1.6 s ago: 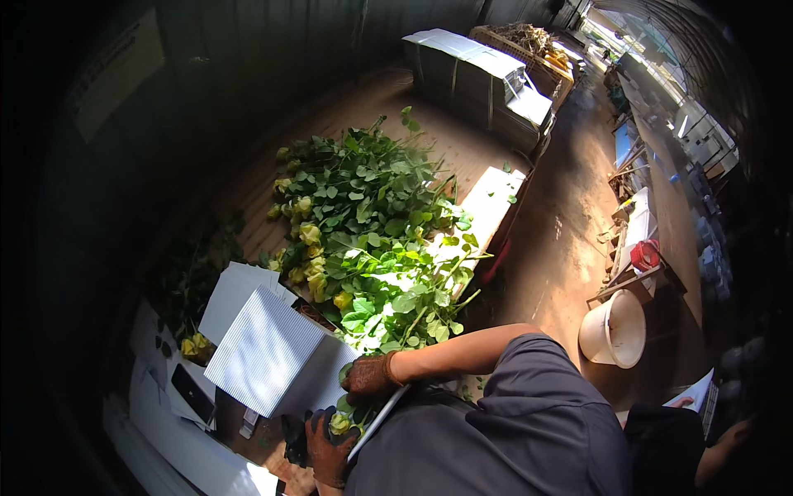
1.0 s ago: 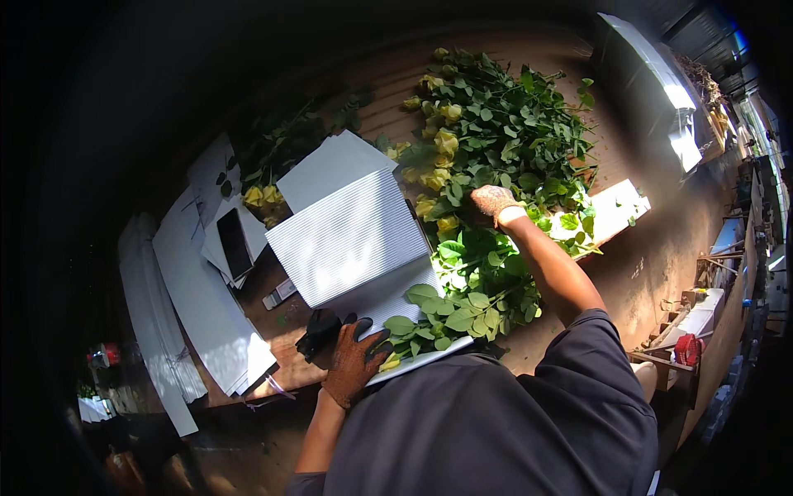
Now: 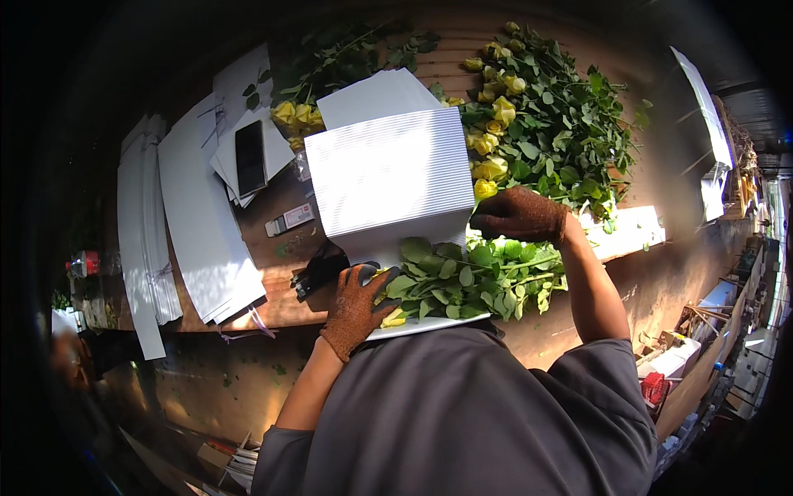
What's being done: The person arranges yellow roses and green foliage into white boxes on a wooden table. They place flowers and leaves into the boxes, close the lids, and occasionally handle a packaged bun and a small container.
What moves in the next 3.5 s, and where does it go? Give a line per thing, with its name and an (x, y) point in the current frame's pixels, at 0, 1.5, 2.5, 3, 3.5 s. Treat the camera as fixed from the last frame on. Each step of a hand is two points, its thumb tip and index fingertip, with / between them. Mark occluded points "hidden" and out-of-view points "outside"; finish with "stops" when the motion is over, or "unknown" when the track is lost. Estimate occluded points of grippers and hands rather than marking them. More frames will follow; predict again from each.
white corrugated cardboard wrapper: (399, 221) (410, 219) (400, 217) (416, 219) (391, 221)
yellow rose with leafy stem: (484, 190) (383, 271) stops
yellow rose with leafy stem: (492, 169) (492, 169) (552, 173) (377, 244) hidden
left hand: (391, 307)/(389, 272) (392, 287)/(377, 254) (387, 289)/(376, 256) (394, 284)/(384, 256) (396, 281)/(379, 250)
right hand: (478, 223)/(479, 227) (416, 276)/(405, 262) (574, 179)/(562, 151) (427, 256)/(412, 244) (408, 234)/(383, 186)

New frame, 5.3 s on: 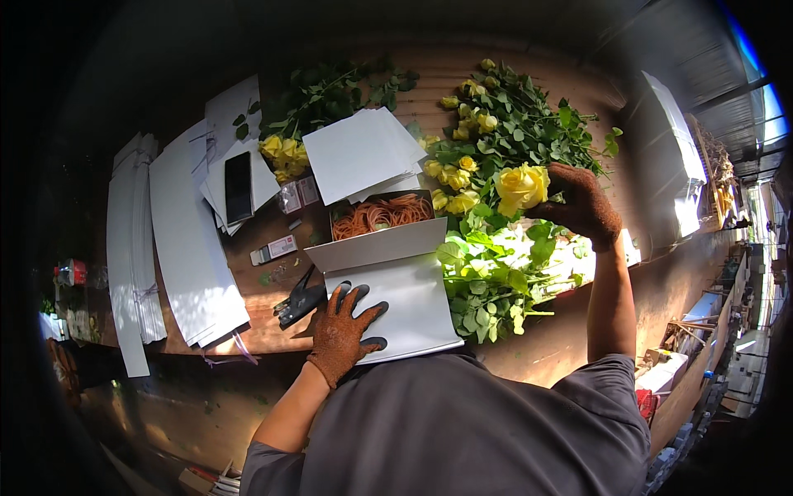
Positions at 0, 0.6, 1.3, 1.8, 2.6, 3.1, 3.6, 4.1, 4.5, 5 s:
yellow rose with leafy stem: (522, 187) (371, 341) (372, 349) stops
yellow rose with leafy stem: hidden hidden (484, 141) (510, 166) (369, 319) (364, 327) stops
yellow rose with leafy stem: hidden hidden hidden hidden hidden (471, 171) (475, 187) (389, 284) (373, 304) (364, 301)
left hand: (378, 347)/(383, 308) (369, 327)/(373, 305) (377, 355)/(370, 336) (375, 352)/(374, 332) (382, 344)/(356, 289) (375, 351)/(370, 316) (370, 333)/(368, 309) (378, 325)/(349, 281) (374, 326)/(360, 290) (370, 330)/(357, 289)
right hand: (527, 218)/(527, 189) (400, 343)/(396, 333) (499, 150)/(505, 134) (546, 181)/(536, 163) (417, 324)/(397, 313) (482, 172)/(480, 161) (502, 204)/(493, 181) (436, 280)/(415, 267) (400, 319)/(389, 298) (395, 326)/(376, 312)

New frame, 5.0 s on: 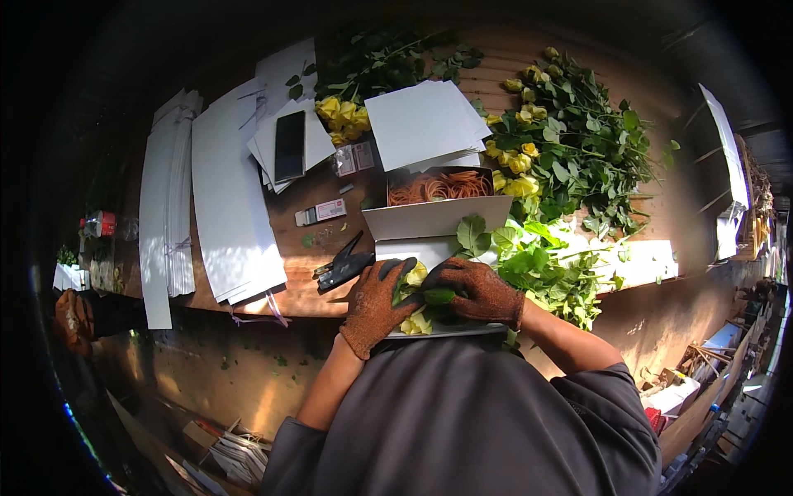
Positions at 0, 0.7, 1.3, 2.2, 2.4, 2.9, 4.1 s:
yellow rose with leafy stem: hidden hidden (555, 159) (518, 173) (450, 92) (381, 92) (381, 92)
yellow rose with leafy stem: hidden hidden hidden hidden hidden (517, 164) (551, 173)
right hand: (445, 303)/(428, 286) (505, 131)/(504, 114) (574, 170)/(565, 149) (560, 174)/(543, 159) (499, 82)/(481, 65) (550, 165)/(550, 157) (573, 200)/(566, 182)

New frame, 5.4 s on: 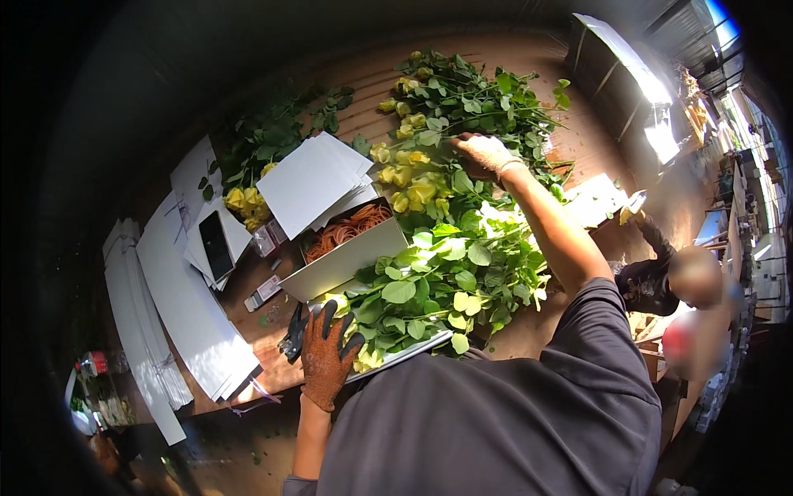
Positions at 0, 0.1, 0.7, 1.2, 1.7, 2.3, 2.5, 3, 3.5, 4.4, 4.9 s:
white corrugated cardboard wrapper: (359, 275) (359, 275) (359, 275) (359, 275) (359, 275) (359, 275) (359, 275) (359, 275) (359, 275) (359, 275) (391, 357)
white square paper sheet: (306, 185) (306, 185) (306, 185) (306, 185) (306, 185) (306, 185) (306, 185) (306, 188) (305, 198) (365, 314) (366, 313)
yellow rose with leafy stem: (421, 192) (421, 192) (440, 194) (474, 88) (320, 301) (334, 296) (335, 292) (331, 298) (331, 298) hidden hidden
left hand: (360, 345)/(349, 318) (359, 345)/(349, 317) (360, 345)/(348, 317) (366, 341)/(353, 312) (368, 341)/(355, 316) (369, 344)/(357, 318) (369, 341)/(356, 315) (370, 349)/(357, 314) (369, 344)/(359, 308) (338, 345)/(328, 317) (380, 341)/(362, 293)
right hand: (464, 159)/(449, 147) (458, 176)/(443, 164) (474, 184)/(461, 170) (499, 107)/(496, 86) (380, 293)/(350, 275) (380, 291)/(365, 282) (383, 297)/(363, 281) (360, 196)/(334, 178) (356, 204)/(339, 190) (378, 296)/(368, 267) (368, 293)/(349, 269)

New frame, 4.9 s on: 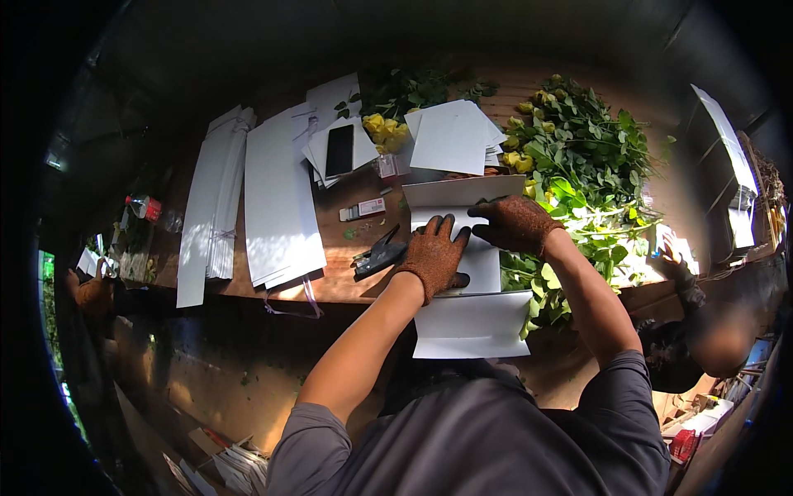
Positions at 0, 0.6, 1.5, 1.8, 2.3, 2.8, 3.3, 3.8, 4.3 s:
white corrugated cardboard wrapper: (468, 295) (470, 304) (473, 295) (469, 259) (475, 255) (461, 257) (469, 250) stops
black plier stapler: (378, 258) (378, 258) (378, 258) (378, 258) (378, 258) (378, 258) (389, 249) (374, 241) (395, 247)
white square paper sheet: (461, 252) (468, 261) (452, 266) hidden hidden hidden hidden hidden hidden
left hand: (460, 283)/(465, 234) (462, 279)/(467, 233) (412, 314)/(397, 264) (418, 276)/(409, 245) (431, 250)/(419, 242) (438, 254)/(433, 249) (395, 266)/(389, 230) (366, 259)/(370, 214) (399, 262)/(398, 226)
right hand: (476, 228)/(467, 203) (460, 212)/(452, 207) (452, 275)/(463, 251) (453, 255)/(444, 239) (451, 213)/(455, 215) (466, 216)/(462, 197) (450, 236)/(460, 214) (442, 236)/(454, 216) (445, 229)/(450, 216)

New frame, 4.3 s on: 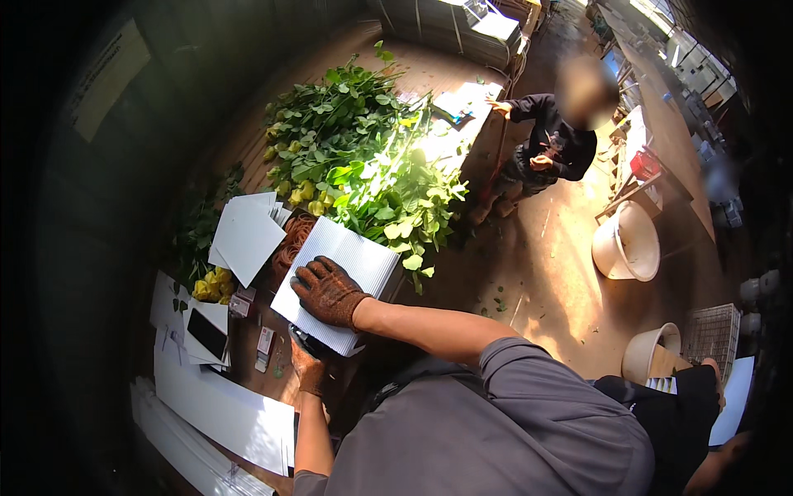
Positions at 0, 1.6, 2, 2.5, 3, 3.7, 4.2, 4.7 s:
black plier stapler: (307, 342) (354, 388) (342, 383) (343, 377) (283, 341) (288, 347) (342, 238) (345, 219)
left hand: (322, 346)/(291, 329) (317, 379)/(302, 343) (294, 310)/(290, 296) (292, 307)/(292, 296) (281, 312)/(284, 285) (286, 315)/(286, 292) (358, 290)/(322, 263) (362, 286)/(325, 269)
right hand: (305, 296)/(298, 285) (358, 389)/(343, 384) (354, 377)/(339, 374) (350, 362)/(337, 362) (287, 334)/(271, 333) (285, 353)/(276, 354) (370, 245)/(358, 234) (364, 226)/(363, 212)

